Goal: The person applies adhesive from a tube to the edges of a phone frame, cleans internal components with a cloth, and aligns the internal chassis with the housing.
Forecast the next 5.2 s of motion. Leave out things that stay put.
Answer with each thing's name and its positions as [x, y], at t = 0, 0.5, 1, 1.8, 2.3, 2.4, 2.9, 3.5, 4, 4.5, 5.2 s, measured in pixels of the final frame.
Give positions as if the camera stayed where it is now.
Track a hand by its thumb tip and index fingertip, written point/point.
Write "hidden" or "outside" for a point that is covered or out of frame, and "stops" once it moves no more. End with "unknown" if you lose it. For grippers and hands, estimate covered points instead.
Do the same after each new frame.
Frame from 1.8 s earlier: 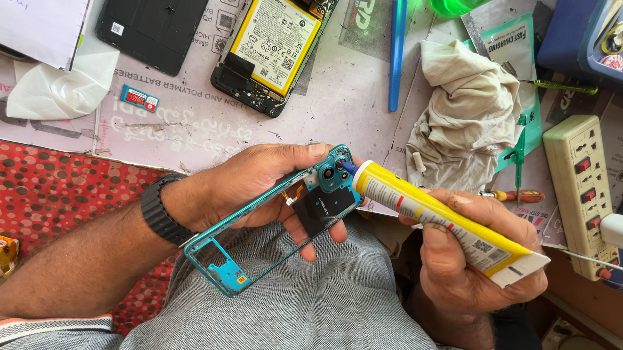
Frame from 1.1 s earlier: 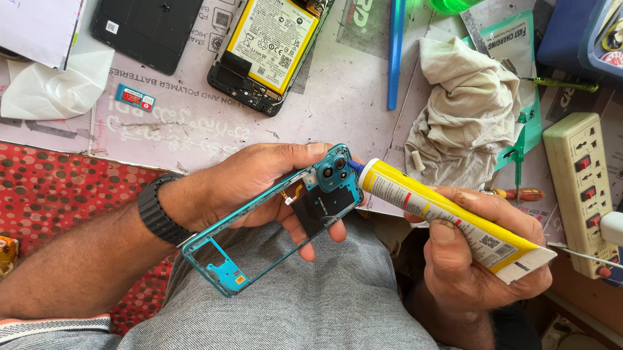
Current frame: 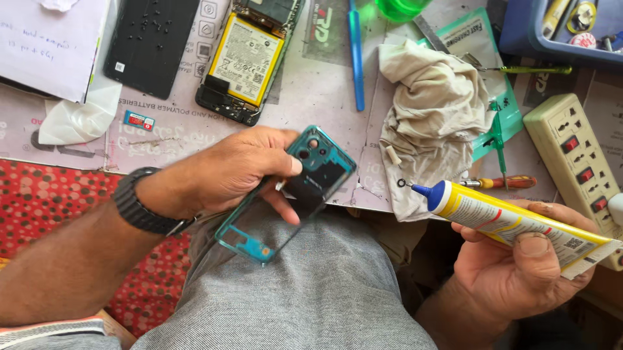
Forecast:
teal phone frame: [286, 194] [292, 144] [286, 154] stops
yellow and white adhesive tube: [518, 226] [531, 234] [534, 239] [493, 247] [466, 238] [461, 233] [452, 227] [450, 225] [450, 227] [474, 246] [469, 244]
small white tube cap: [393, 156] [393, 156] hidden hidden [420, 242] [419, 242] [408, 227] [399, 220] [395, 218] [386, 209] [383, 207]
left hand: [299, 165]/[325, 171] [305, 132]/[314, 99] [375, 158]/[387, 152] [378, 177]/[391, 171] [440, 264]/[446, 239] [444, 264]/[449, 241] [432, 252]/[439, 231] [427, 245]/[434, 230] [426, 244]/[432, 231] [418, 235]/[419, 217] [403, 212]/[386, 209]
right hand: [527, 239]/[540, 219] [539, 249]/[551, 228] [570, 256]/[548, 221] [526, 251]/[496, 220] [487, 241]/[463, 218] [482, 238]/[458, 216] [470, 234]/[451, 208] [466, 230]/[448, 205] [466, 231]/[448, 208] [480, 249]/[474, 221] [455, 238]/[469, 208]

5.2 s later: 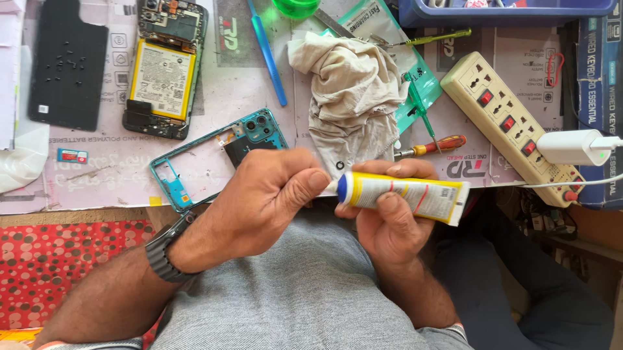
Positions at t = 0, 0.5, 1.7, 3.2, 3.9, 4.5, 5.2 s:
teal phone frame: [219, 158] [219, 158] [212, 125] [222, 142] [219, 146] [200, 155] [213, 165]
yellow and white adhesive tube: [399, 195] [381, 176] [411, 54] stops
small white tube cap: [329, 187] [310, 203] [432, 113] stops
small black camera lens ring: [340, 165] [340, 165] [340, 134] [291, 124] [271, 109] [303, 143] hidden
left hand: [324, 182]/[313, 185] [311, 213]/[302, 190] [238, 166]/[226, 127] [265, 170]/[240, 117] [263, 180]/[238, 119] [252, 197]/[224, 126] [253, 190]/[243, 136]
right hand: [389, 194]/[398, 163] [364, 182]/[366, 154] [354, 143]/[354, 135] [311, 130]/[308, 117] [292, 114]/[286, 106] [329, 151]/[322, 136] [306, 167]/[303, 164]

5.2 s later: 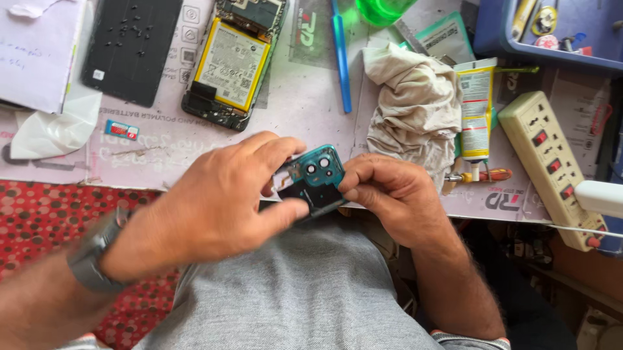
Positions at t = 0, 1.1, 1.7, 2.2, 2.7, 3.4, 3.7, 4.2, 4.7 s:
teal phone frame: [282, 190] [270, 219] [266, 217] [266, 216] [268, 217] [273, 219] [270, 218] [271, 221] [273, 222]
small black camera lens ring: hidden [346, 175] hidden hidden [406, 183] [341, 172] [336, 173] [328, 178] [327, 181]
left hand: [299, 214]/[299, 152] [293, 167]/[330, 190] [286, 163]/[328, 184] [287, 162]/[326, 186] [288, 162]/[328, 184] [296, 174]/[330, 192] [295, 175]/[323, 193] [299, 188]/[325, 196] [302, 192]/[323, 203]
right hand: [347, 195]/[346, 191] [352, 183]/[352, 175] [342, 207]/[347, 201] [351, 228]/[352, 222] [417, 185]/[411, 181] [348, 178]/[352, 172] [343, 178]/[364, 160] [337, 175]/[363, 155] [334, 179]/[361, 155]

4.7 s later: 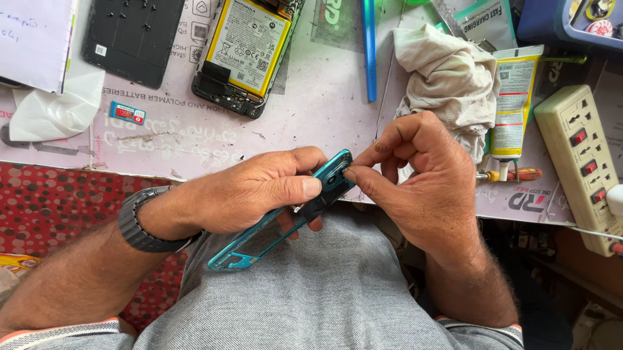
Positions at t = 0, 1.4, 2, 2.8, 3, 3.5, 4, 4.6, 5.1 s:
teal phone frame: [282, 213] [284, 216] [290, 220] [298, 193] [299, 193] [295, 197] [294, 201] [301, 153] [304, 155]
small black camera lens ring: [343, 172] [346, 164] [346, 156] [336, 141] [337, 141] [336, 141] [343, 144] [360, 116] [367, 123]
left hand: [316, 183]/[335, 195] [314, 175]/[354, 184] [312, 168]/[355, 175] [335, 153]/[333, 158] [337, 152]/[334, 157] [329, 154]/[336, 156] [319, 158]/[344, 155] [294, 205]/[295, 106] [287, 202]/[299, 115]
right hand: [350, 170]/[381, 146] [354, 178]/[357, 158] [364, 174]/[361, 139] [353, 170]/[353, 137] [353, 171]/[352, 138] [356, 167]/[354, 138] [362, 159]/[354, 133] [372, 139]/[369, 105] [370, 129]/[364, 117]

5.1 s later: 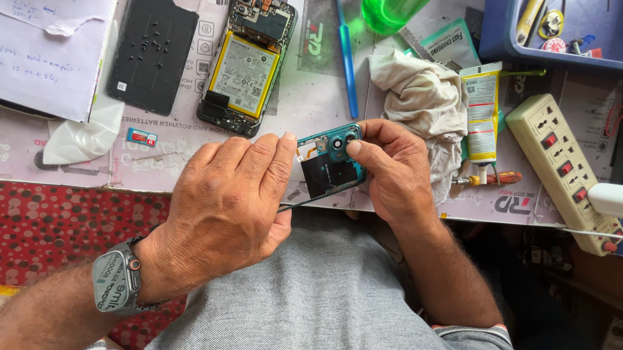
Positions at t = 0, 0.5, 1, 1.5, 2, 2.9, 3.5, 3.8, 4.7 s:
teal phone frame: [294, 172] [292, 173] [288, 173] [289, 187] [291, 187] [288, 187] [284, 188] [284, 188] [285, 193]
small black camera lens ring: [349, 140] [346, 144] [342, 148] [338, 153] [340, 154] [340, 158] [338, 162] stops
left hand: [280, 216]/[285, 137] [278, 212]/[289, 138] [280, 211]/[297, 141] [279, 228]/[289, 149] [279, 231]/[296, 152] [273, 223]/[296, 153] [271, 220]/[296, 153] [272, 218]/[295, 153] [276, 238]/[320, 170]
right hand: [353, 145]/[347, 134] [352, 144]/[345, 141] [351, 145]/[345, 146] [364, 184]/[347, 148] [379, 159]/[374, 154] [363, 164]/[362, 150] [346, 159]/[342, 147] [346, 158]/[344, 150] [346, 188]/[338, 143]

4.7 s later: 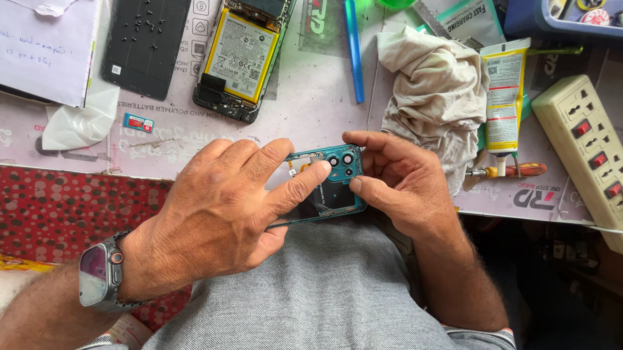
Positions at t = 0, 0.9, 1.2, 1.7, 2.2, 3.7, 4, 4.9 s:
teal phone frame: [290, 189] [305, 196] [289, 196] [282, 190] [273, 193] [317, 125] [335, 135] [464, 166]
small black camera lens ring: [348, 158] hidden hidden hidden hidden [310, 50] [335, 60] [512, 99]
crumpled off-white cloth: [434, 99] [434, 99] [434, 99] [434, 99] [444, 122] [538, 30] stops
left hand: [281, 235]/[325, 165] [277, 258]/[326, 155] [243, 214]/[332, 199] [232, 193]/[324, 187] [227, 186]/[320, 178] [325, 184]/[244, 69] [306, 177]/[261, 84] [265, 98]/[213, 44]
right hand: [355, 185]/[347, 137] [410, 167]/[373, 139] [398, 161]/[372, 147] [385, 172]/[381, 170] [416, 169]/[427, 162] [335, 152]/[325, 130] [362, 143]/[352, 133] [496, 196]/[484, 183]

